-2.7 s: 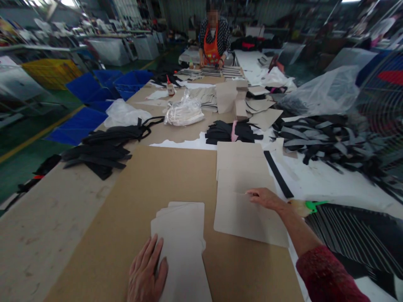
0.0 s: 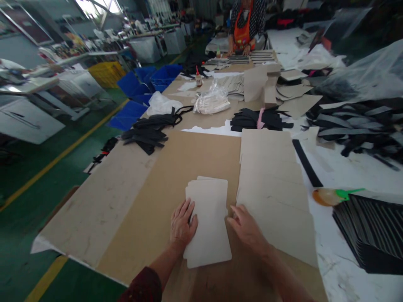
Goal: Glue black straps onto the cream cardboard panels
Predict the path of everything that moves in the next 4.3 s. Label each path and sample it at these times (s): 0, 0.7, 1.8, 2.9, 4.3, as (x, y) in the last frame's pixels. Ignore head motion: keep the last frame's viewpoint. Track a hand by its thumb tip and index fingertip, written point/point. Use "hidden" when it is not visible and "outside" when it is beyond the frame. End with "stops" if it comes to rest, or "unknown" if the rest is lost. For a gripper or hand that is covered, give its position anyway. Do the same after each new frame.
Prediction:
cream cardboard panel: (208, 223) (208, 231) (272, 262) stops
cream cardboard panel: hidden hidden (207, 221) (171, 224) outside
left hand: (195, 216)/(195, 203) (195, 215)/(194, 202) (195, 216)/(196, 203) (166, 220)/(167, 205) (167, 219)/(170, 206)
right hand: (233, 218)/(230, 209) (224, 221)/(220, 217) (225, 218)/(225, 206) (183, 223)/(182, 224) (250, 253)/(250, 242)

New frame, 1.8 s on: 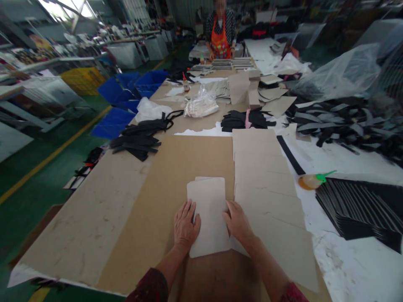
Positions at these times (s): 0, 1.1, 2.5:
cream cardboard panel: (208, 218) (173, 226) (273, 283)
left hand: (197, 215)/(196, 203) (168, 224)/(167, 208) (169, 223)/(171, 210)
right hand: (226, 213)/(224, 201) (186, 223)/(185, 225) (252, 240)/(250, 231)

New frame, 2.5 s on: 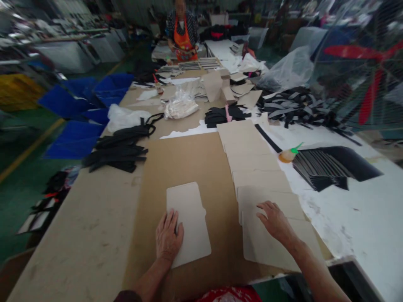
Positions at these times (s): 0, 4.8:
left hand: (178, 225)/(176, 212) (171, 172)/(169, 162)
right hand: (257, 214)/(253, 207) (201, 154)/(199, 157)

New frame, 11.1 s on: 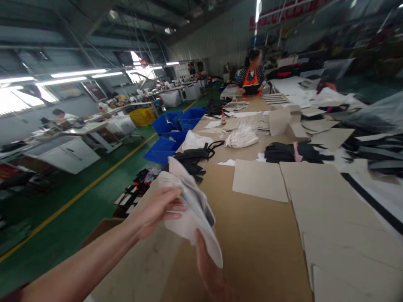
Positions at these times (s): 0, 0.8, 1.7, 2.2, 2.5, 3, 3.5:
cream cardboard panel: hidden (198, 221) (249, 204) (260, 202) (257, 202) (250, 194) (250, 194)
cream cardboard panel: hidden hidden (201, 222) (201, 222) (201, 222) (200, 222) (184, 240)
stack of cream cardboard panels: (188, 207) (190, 221) stops
left hand: (185, 193)/(187, 193) (187, 240)/(190, 225) (187, 238)/(188, 222) (187, 237)/(188, 221) (187, 238)/(188, 222) (188, 240)/(189, 224) (177, 236)/(178, 223)
right hand: (200, 231)/(204, 216) (226, 213)/(230, 209) (271, 193)/(271, 194) (280, 191)/(281, 191) (278, 192)/(283, 188) (220, 207)/(221, 204) (194, 231)/(202, 224)

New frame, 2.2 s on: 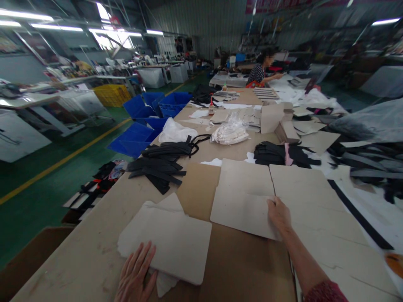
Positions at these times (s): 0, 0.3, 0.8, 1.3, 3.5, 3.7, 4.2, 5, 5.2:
cream cardboard panel: (174, 243) (174, 243) (173, 245) (150, 275) (239, 238) (236, 237) stops
cream cardboard panel: hidden hidden hidden hidden (121, 270) (121, 270) (102, 284) (235, 274) (237, 274)
left hand: (152, 270)/(154, 248) (152, 270)/(155, 248) (153, 273)/(156, 250) (139, 267)/(140, 249) (115, 269)/(120, 250) (113, 271)/(121, 250) (111, 272)/(120, 251) (115, 268)/(120, 249) unknown
right hand: (269, 201)/(268, 199) (268, 202)/(272, 196) (200, 225)/(201, 218) (163, 259)/(175, 245) (267, 232)/(273, 225) (195, 258)/(199, 247) outside (277, 261)/(275, 254) (279, 261)/(278, 255)

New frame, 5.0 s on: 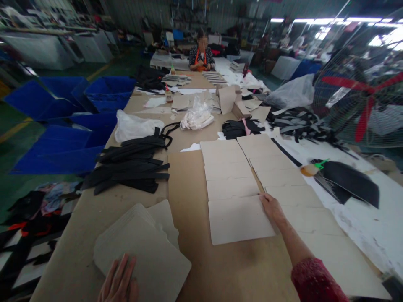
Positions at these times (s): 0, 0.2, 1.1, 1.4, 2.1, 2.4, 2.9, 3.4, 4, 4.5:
cream cardboard panel: (150, 260) (150, 260) (146, 279) (187, 261) (249, 250) (252, 256) stops
cream cardboard panel: hidden hidden hidden (145, 280) (145, 280) (145, 280) (132, 292) (153, 280) outside outside
right hand: (261, 197)/(258, 195) (261, 196)/(259, 194) (170, 289)/(170, 285) (219, 250)/(216, 246) (268, 225)/(267, 219) (246, 235)/(245, 225) (180, 281)/(176, 284) (182, 279)/(179, 274) (283, 268)/(277, 250) (275, 260)/(276, 245)

